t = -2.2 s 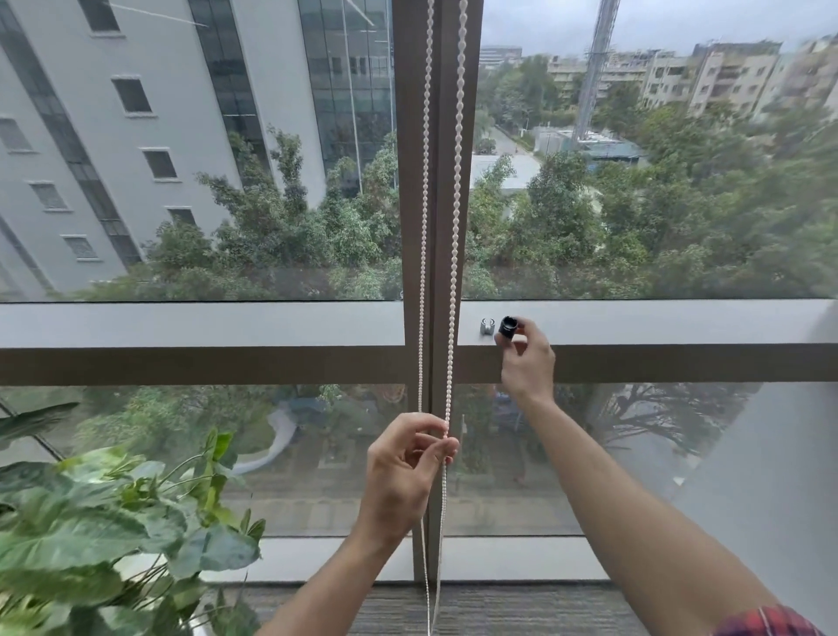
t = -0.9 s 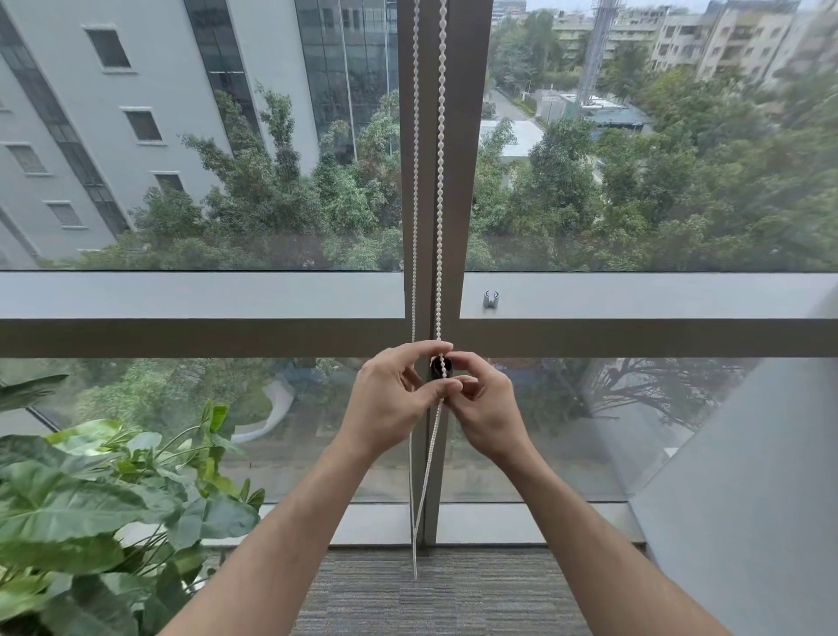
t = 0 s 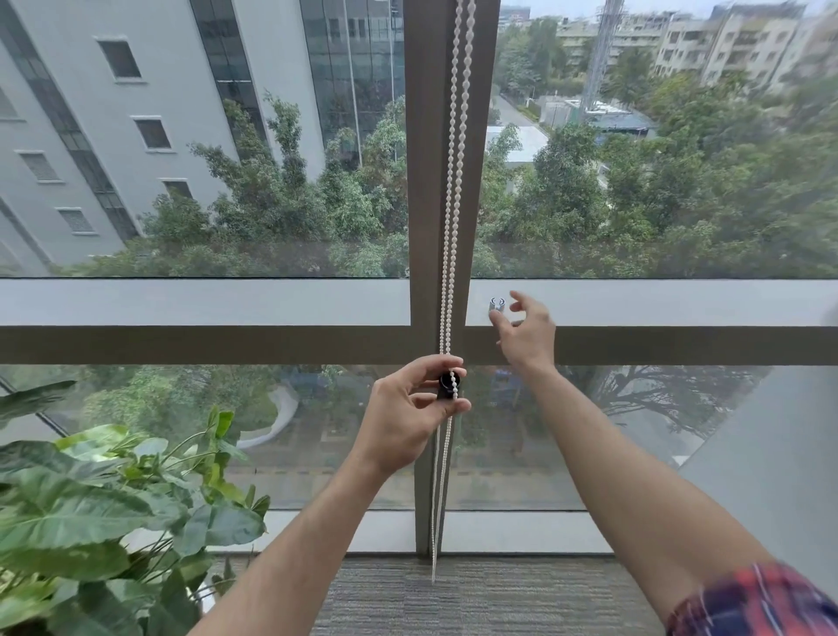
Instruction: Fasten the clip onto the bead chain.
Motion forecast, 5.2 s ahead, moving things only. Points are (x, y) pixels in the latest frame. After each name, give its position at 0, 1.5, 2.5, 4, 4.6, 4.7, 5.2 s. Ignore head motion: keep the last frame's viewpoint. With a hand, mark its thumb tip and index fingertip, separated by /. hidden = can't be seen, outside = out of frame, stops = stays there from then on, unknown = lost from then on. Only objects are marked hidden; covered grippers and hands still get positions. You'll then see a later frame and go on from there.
white bead chain: (448, 334) (424, 341) (425, 350) (428, 366) (438, 373) (441, 375) (427, 389)
black clip body: (448, 386) (416, 408) (412, 443) (405, 471) (418, 478) (421, 479) (431, 506)
small silver clip cap: (496, 306) (469, 365) (426, 409) (421, 431) (429, 439) (430, 442) (426, 491)
left hand: (468, 402)/(462, 360) (446, 418)/(436, 371) (457, 434)/(452, 390) (448, 455)/(452, 404) (451, 473)/(451, 421) (454, 476)/(453, 423) (441, 457)/(429, 428)
right hand: (493, 311)/(510, 294) (461, 377)/(458, 354) (443, 400)/(411, 389) (428, 423)/(422, 405) (447, 434)/(430, 424) (447, 434)/(422, 425) (441, 477)/(427, 457)

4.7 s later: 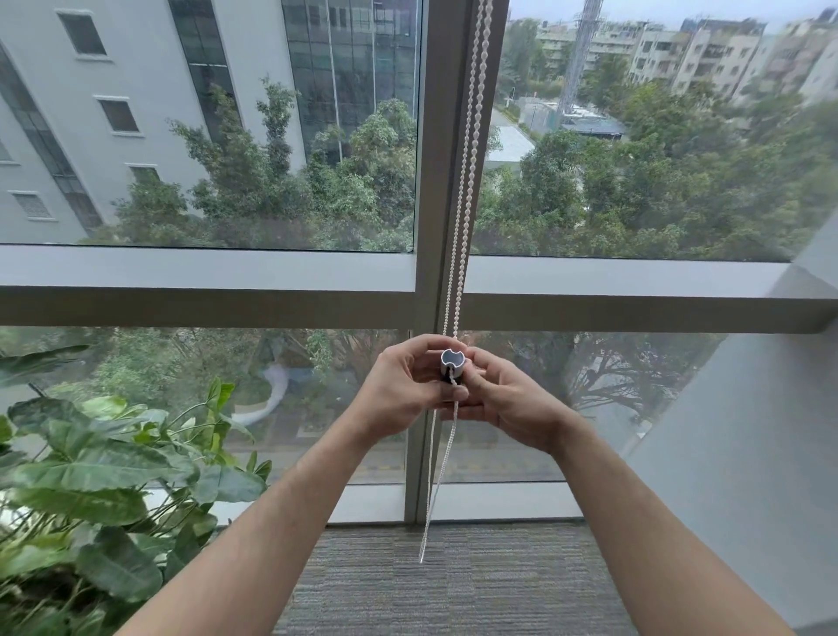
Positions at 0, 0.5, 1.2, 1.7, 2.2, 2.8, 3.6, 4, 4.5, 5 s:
white bead chain: (456, 315) (444, 326) (437, 406) (433, 446) (418, 478) (417, 499) (423, 462) (427, 401) (444, 291) (469, 198)
black clip body: (452, 375) (455, 404) (460, 485) (459, 529) (441, 552) (429, 562) (424, 531) (424, 531) (424, 531) hidden
small silver clip cap: (453, 358) (447, 400) (447, 481) (450, 524) (437, 547) (427, 556) (424, 526) (424, 526) (424, 526) hidden
left hand: (466, 394)/(466, 353) (455, 382)/(446, 358) (446, 448)/(447, 438) (445, 482)/(446, 478) (433, 503)/(433, 500) (430, 524)/(431, 520) (435, 491)/(438, 486) (442, 430)/(445, 427) (453, 320)/(453, 317) (477, 220)/(475, 214)
right hand: (459, 364)/(436, 362) (453, 402)/(439, 390) (444, 500)/(441, 486) (446, 544)/(444, 531) (431, 566)/(432, 553) (421, 572)/(423, 559) (411, 515)/(413, 493) (415, 440)/(413, 430) (429, 343)/(420, 329) (443, 253)/(431, 252)

